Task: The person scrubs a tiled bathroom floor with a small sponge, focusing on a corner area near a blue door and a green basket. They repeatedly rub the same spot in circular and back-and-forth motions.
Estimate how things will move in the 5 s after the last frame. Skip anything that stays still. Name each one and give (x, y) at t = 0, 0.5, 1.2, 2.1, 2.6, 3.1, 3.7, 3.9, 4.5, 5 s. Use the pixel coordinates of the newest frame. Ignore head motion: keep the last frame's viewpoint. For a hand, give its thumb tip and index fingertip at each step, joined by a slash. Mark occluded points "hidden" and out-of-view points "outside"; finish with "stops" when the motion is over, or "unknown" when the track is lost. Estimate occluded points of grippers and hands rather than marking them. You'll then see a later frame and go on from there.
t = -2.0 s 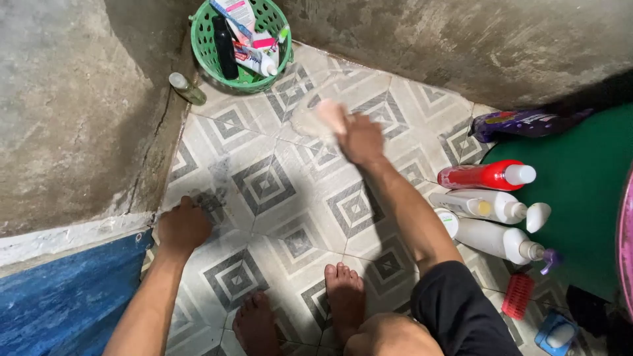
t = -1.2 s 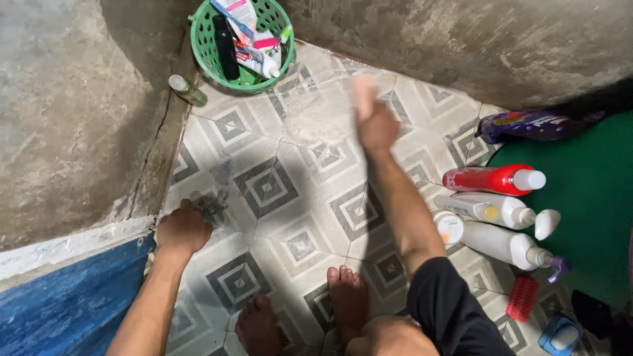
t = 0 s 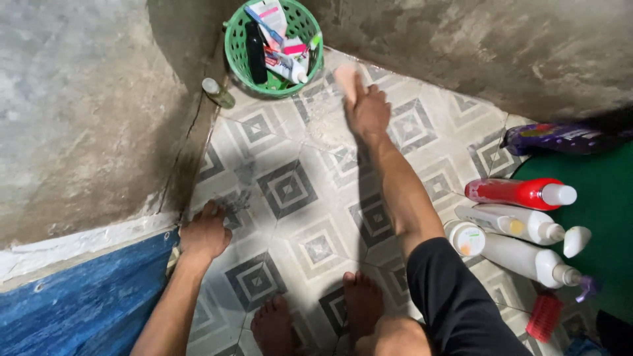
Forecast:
small pink scrubber: (348, 83) (431, 106) (363, 210) (406, 101) (362, 211) (396, 98) (397, 172) (386, 138) (378, 188) (380, 177)
left hand: (227, 230)/(221, 211) (230, 226)/(220, 210) (225, 219)/(219, 219) (224, 229)/(213, 220) (226, 218)/(217, 219) (223, 220)/(214, 222) (228, 220)/(219, 222) (226, 219)/(219, 225) (224, 222)/(213, 226) (223, 218)/(217, 218)
right hand: (344, 99)/(357, 77) (425, 121)/(443, 104) (369, 224)/(372, 200) (405, 116)/(406, 96) (370, 226)/(364, 210) (396, 114)/(396, 95) (399, 188)/(399, 171) (383, 157)/(386, 138) (369, 202)/(373, 192) (380, 189)/(382, 170)

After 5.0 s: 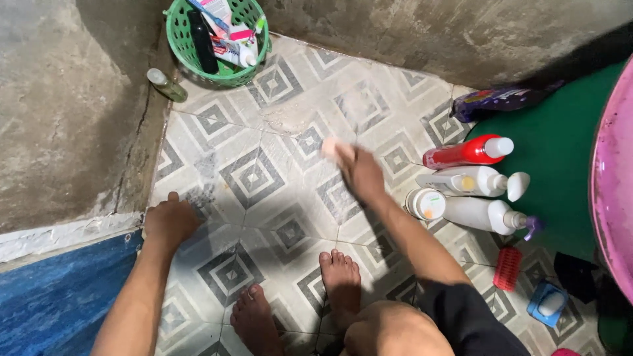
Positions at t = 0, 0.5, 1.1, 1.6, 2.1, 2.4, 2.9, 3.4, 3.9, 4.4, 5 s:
small pink scrubber: (337, 152) (352, 119) (323, 216) (353, 93) (287, 217) (337, 126) (307, 155) (411, 103) (343, 77) (374, 88) (261, 103)
right hand: (338, 163)/(339, 146) (353, 130)/(354, 114) (328, 215)/(326, 198) (352, 110)/(355, 91) (296, 231)/(285, 215) (339, 133)/(350, 125) (309, 172)/(308, 154) (398, 110)/(416, 99) (337, 92)/(345, 72) (368, 104)/(380, 84) (272, 123)/(258, 102)

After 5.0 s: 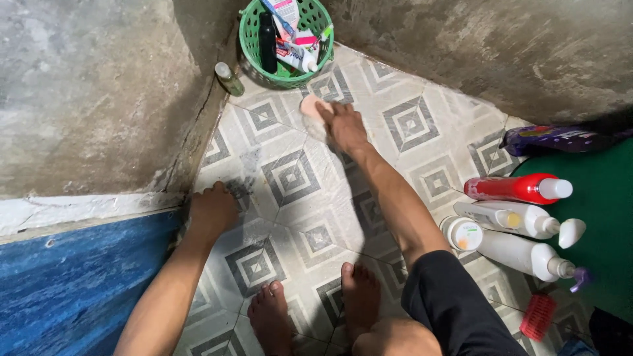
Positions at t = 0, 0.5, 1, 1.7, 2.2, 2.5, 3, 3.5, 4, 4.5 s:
small pink scrubber: (316, 108) (363, 90) (309, 127) (289, 129) (333, 108) (276, 126) (297, 119) (369, 113) (269, 153) (436, 119)
right hand: (324, 128)/(314, 106) (360, 110)/(367, 90) (332, 138)/(317, 119) (344, 127)/(339, 105) (344, 126)/(330, 109) (293, 142)/(275, 125) (309, 132)/(296, 120) (384, 128)/(371, 114) (291, 164)/(268, 150) (425, 133)/(441, 118)

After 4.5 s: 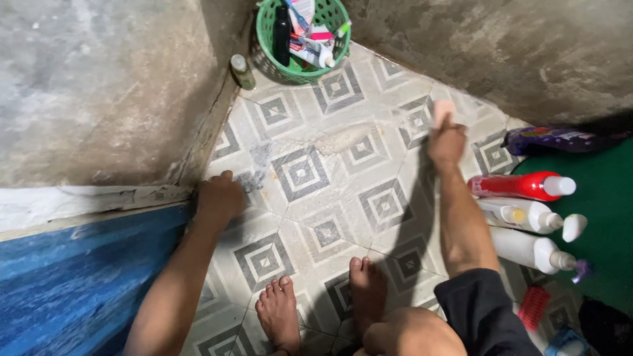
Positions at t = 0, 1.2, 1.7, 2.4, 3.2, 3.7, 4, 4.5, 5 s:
small pink scrubber: (444, 115) (311, 117) (305, 103) (246, 114) (222, 162) (276, 131) (243, 139) (216, 180) (209, 186)
left hand: (235, 196)/(229, 198) (238, 192)/(234, 193) (225, 215)/(226, 196) (219, 218)/(215, 202) (214, 213)/(209, 215) (218, 213)/(219, 220) (211, 214)/(215, 220) (214, 228)/(216, 230) (216, 233)/(217, 236)
right hand: (433, 129)/(448, 115) (318, 142)/(315, 115) (318, 129)/(311, 100) (260, 137)/(249, 113) (239, 168)/(221, 154) (295, 147)/(277, 138) (259, 149)/(249, 138) (235, 179)/(217, 175) (234, 168)/(224, 157)

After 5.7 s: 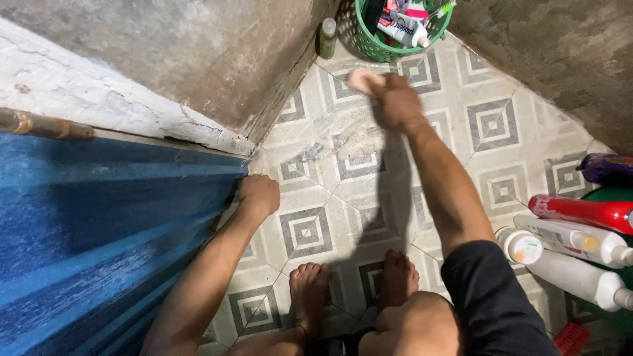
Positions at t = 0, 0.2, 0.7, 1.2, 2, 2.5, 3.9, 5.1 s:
small pink scrubber: (366, 83) (402, 79) (286, 133) (357, 107) (306, 154) (425, 102) (338, 132) (328, 151)
right hand: (373, 108)/(365, 81) (399, 113)/(404, 80) (301, 156)/(289, 139) (371, 132)/(356, 113) (324, 166)/(304, 151) (423, 127)/(428, 100) (345, 132)/(349, 126) (336, 150)/(342, 136)

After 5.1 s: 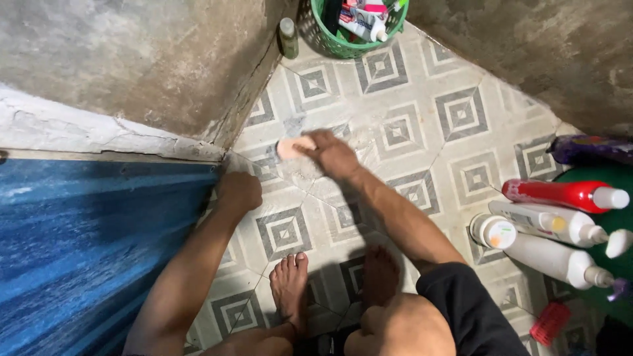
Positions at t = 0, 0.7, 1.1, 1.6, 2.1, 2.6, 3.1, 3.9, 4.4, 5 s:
small pink scrubber: (295, 147) (350, 116) (403, 91) (335, 139) (367, 128) (467, 122) (349, 152) (382, 166) (426, 186) (406, 199)
left hand: (252, 191)/(247, 200) (254, 187)/(249, 198) (254, 186)/(248, 194) (253, 188)/(249, 191) stops
right hand: (301, 146)/(308, 132) (344, 115)/(348, 109) (400, 110)/(406, 90) (353, 158)/(343, 133) (371, 147)/(370, 127) (459, 147)/(471, 130) (358, 176)/(355, 154) (378, 185)/(386, 167) (423, 203)/(441, 178) (388, 217)/(421, 191)

